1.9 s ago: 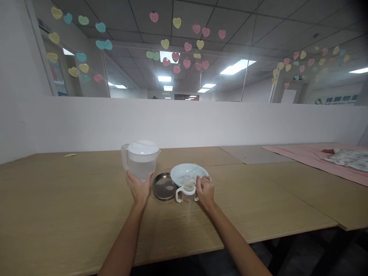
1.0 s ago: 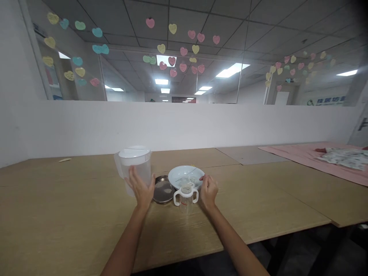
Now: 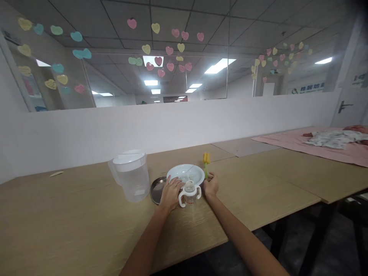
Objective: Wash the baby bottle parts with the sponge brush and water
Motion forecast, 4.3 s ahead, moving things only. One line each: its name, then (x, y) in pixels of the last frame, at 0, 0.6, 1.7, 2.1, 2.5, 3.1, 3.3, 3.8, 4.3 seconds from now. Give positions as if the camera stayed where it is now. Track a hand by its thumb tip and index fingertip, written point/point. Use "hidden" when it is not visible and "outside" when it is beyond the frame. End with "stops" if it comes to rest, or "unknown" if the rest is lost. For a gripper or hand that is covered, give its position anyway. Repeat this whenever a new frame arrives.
yellow sponge brush with green handle: (206, 163) (212, 160) (186, 164) (176, 176) (178, 177) (183, 180) (183, 179) (182, 177) (180, 172)
left hand: (183, 192)/(187, 185) (182, 185)/(181, 187) (164, 183)/(163, 178) (166, 180)/(164, 174) (166, 179)/(162, 175) (162, 177)/(158, 175) (163, 177)/(162, 175) (165, 181)/(166, 174) (168, 176)/(162, 171)
right hand: (207, 179)/(210, 172) (210, 181)/(216, 173) (199, 164)/(199, 168) (188, 169)/(194, 175) (191, 169)/(197, 175) (193, 170)/(200, 174) (193, 171)/(200, 175) (193, 169)/(201, 175) (194, 167)/(198, 175)

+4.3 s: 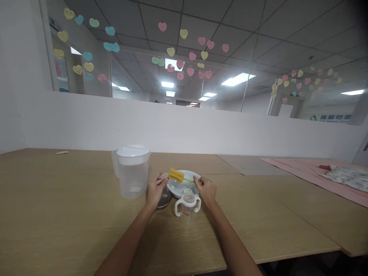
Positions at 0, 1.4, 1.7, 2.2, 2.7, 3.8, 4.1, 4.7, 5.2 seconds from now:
yellow sponge brush with green handle: (181, 177) (184, 182) (183, 182) (184, 179) (184, 177) (181, 181) (188, 174) (189, 173) (193, 183)
clear valve disc with weighted straw: (164, 177) (156, 184) (154, 186) (152, 190) stops
clear bottle cap: hidden (176, 187) (176, 187) (174, 185) (165, 175) (161, 181) stops
left hand: (168, 178)/(162, 172) (157, 187)/(160, 182) (166, 183)/(169, 182) (179, 193)/(177, 191) (167, 180)/(169, 180) (166, 178)/(158, 170) (160, 185)/(159, 172) (159, 191)/(166, 186) (163, 187)/(167, 183)
right hand: (196, 176)/(199, 185) (197, 180)/(200, 185) (200, 180)/(201, 184) (202, 178)/(202, 183) (203, 176)/(202, 183) (202, 177)/(202, 182) (209, 176)/(208, 180) (209, 175)/(208, 179) (210, 174)/(216, 184)

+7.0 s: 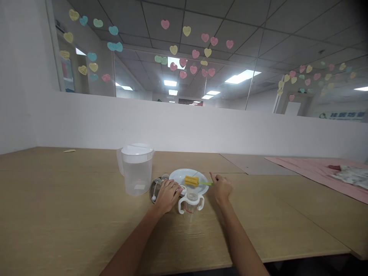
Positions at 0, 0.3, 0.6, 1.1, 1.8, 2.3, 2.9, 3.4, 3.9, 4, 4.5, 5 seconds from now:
clear silicone nipple: hidden hidden hidden hidden (179, 179) (178, 181) (167, 181) hidden hidden hidden hidden hidden
left hand: (181, 189)/(182, 190) (183, 191)/(183, 194) (183, 191)/(184, 192) (184, 183)/(185, 186) (178, 178)/(179, 179) (173, 179)/(176, 177) (165, 179)/(169, 176) (163, 184)/(168, 182) (183, 190)/(186, 184) stops

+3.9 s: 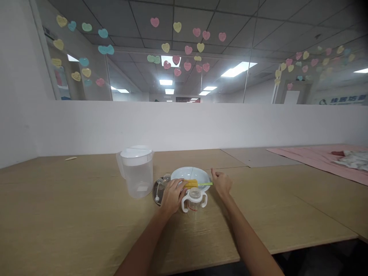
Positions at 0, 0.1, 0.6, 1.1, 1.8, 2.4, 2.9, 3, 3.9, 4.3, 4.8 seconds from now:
yellow sponge brush with green handle: (194, 184) (194, 184) (201, 174) (196, 186) (202, 164) (191, 177) (201, 166) (201, 167) (199, 167) (200, 165) (204, 163)
white bottle collar ring: (187, 186) (187, 186) (187, 186) (186, 185) (184, 186) (182, 178) (163, 176) (164, 178) (169, 189) stops
left hand: (185, 188)/(188, 182) (185, 188)/(188, 181) (184, 188)/(187, 183) (185, 188)/(187, 183) (185, 190)/(186, 185) (183, 183)/(181, 182) (167, 177)/(165, 180) (166, 179)/(165, 180) (169, 191)/(168, 182) (175, 167)/(178, 166) (179, 164)/(177, 165)
right hand: (212, 170)/(213, 178) (212, 170)/(213, 178) (215, 167)/(221, 176) (206, 170)/(211, 177) (214, 169)/(217, 179) (205, 173)/(209, 182) (215, 170)/(214, 179) (215, 170)/(214, 179) (214, 172)/(214, 178) (215, 171)/(214, 178) (216, 166)/(215, 178)

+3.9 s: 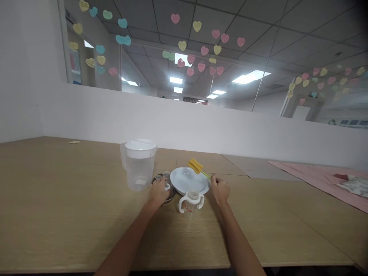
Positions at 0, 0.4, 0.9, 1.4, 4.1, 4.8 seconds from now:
yellow sponge brush with green handle: (199, 169) (201, 167) (205, 165) (206, 165) (210, 167) (207, 168)
left hand: (167, 188)/(167, 179) (176, 165)/(179, 164) (179, 163)/(177, 164) (179, 160)/(177, 159) unknown
right hand: (214, 175)/(212, 182) (215, 175)/(213, 182) (217, 171)/(215, 182) (218, 171)/(216, 184) (217, 175)/(219, 186) (220, 177)/(221, 189)

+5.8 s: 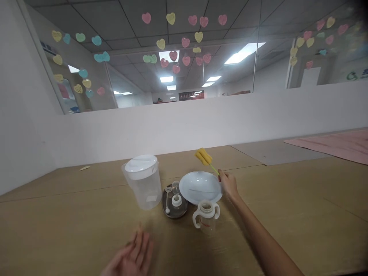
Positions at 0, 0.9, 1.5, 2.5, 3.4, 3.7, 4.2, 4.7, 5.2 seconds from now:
yellow sponge brush with green handle: (207, 161) (204, 164) (200, 168) (197, 182) (196, 186) (200, 187) (204, 187) stops
clear valve disc with weighted straw: (168, 196) (168, 198) (175, 188) (186, 191) (173, 187) (169, 186) (165, 186) (184, 187) (201, 189)
left hand: (137, 231)/(143, 218) (170, 199)/(170, 200) (173, 190)/(176, 185) (184, 195)/(189, 197) (177, 188)/(181, 184) (173, 187)/(178, 185) (168, 187)/(174, 185) (187, 190)/(191, 187) (199, 191)/(200, 195)
right hand: (219, 170)/(220, 181) (220, 173)/(219, 185) (218, 173)/(218, 185) (218, 178)/(220, 188) (215, 178)/(219, 187) (220, 179)/(222, 185) (219, 177)/(222, 182) stops

